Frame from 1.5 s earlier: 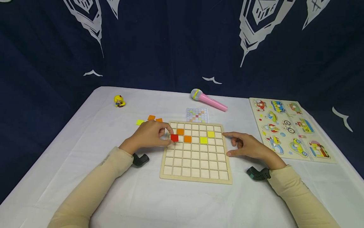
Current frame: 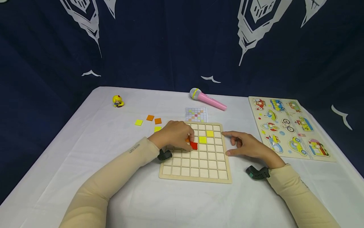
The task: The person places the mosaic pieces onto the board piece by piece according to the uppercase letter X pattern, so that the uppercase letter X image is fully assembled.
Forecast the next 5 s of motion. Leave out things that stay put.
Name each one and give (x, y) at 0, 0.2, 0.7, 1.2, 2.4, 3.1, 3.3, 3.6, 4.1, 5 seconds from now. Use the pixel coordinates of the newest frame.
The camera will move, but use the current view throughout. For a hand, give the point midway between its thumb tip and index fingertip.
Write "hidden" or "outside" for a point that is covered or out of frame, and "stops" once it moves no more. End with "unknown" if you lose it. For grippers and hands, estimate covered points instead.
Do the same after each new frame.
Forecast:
yellow square tile: (139, 122) (139, 122) (139, 122) (139, 122) (139, 122) (139, 122) (139, 123) (140, 122) (142, 121) (162, 128)
left hand: (195, 147) (196, 147) (195, 146) (180, 134) (142, 121) (140, 122) (140, 123) (141, 124) (144, 122) (163, 129)

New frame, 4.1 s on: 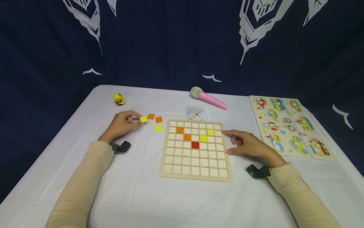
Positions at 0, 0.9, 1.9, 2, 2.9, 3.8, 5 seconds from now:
yellow square tile: (143, 119) (163, 126) (179, 139) (180, 140) (186, 150) stops
left hand: (145, 121) (164, 128) (180, 140) (181, 141) (187, 150) (186, 145) (155, 115)

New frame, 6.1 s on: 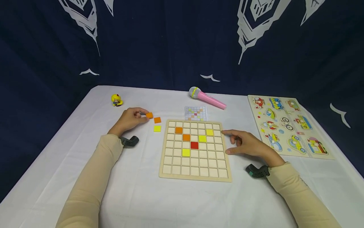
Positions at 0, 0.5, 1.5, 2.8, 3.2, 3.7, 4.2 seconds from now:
orange square tile: (150, 115) (153, 110) (174, 120) (203, 147) (203, 153) stops
left hand: (152, 116) (156, 112) (177, 122) (205, 148) (205, 153) stops

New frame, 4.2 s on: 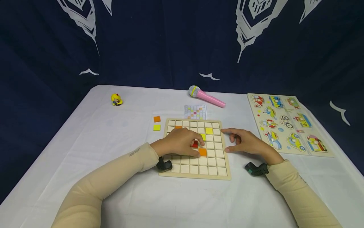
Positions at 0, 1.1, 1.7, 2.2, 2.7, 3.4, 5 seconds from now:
yellow square tile: (157, 128) (157, 128) (157, 128) (157, 127) (160, 128) (173, 144) (177, 159)
left hand: (205, 151) (171, 122) (160, 126) (159, 128) (163, 129) (176, 145) (178, 154)

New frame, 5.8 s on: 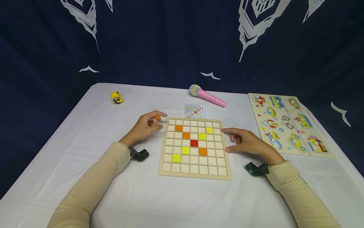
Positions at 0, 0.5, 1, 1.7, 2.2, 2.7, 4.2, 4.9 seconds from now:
orange square tile: (159, 118) (159, 118) (159, 118) (157, 118) (157, 119) (159, 119) (188, 129) (204, 145)
left hand: (169, 122) (162, 117) (160, 115) (160, 118) (160, 119) (161, 120) (190, 130) (206, 147)

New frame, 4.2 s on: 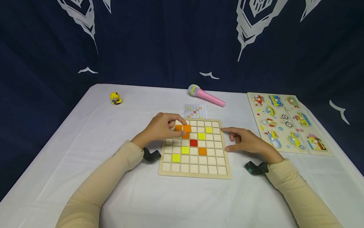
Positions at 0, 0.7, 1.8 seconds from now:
orange square tile: (187, 129) (203, 145) (212, 160)
left hand: (189, 130) (205, 146) (214, 159)

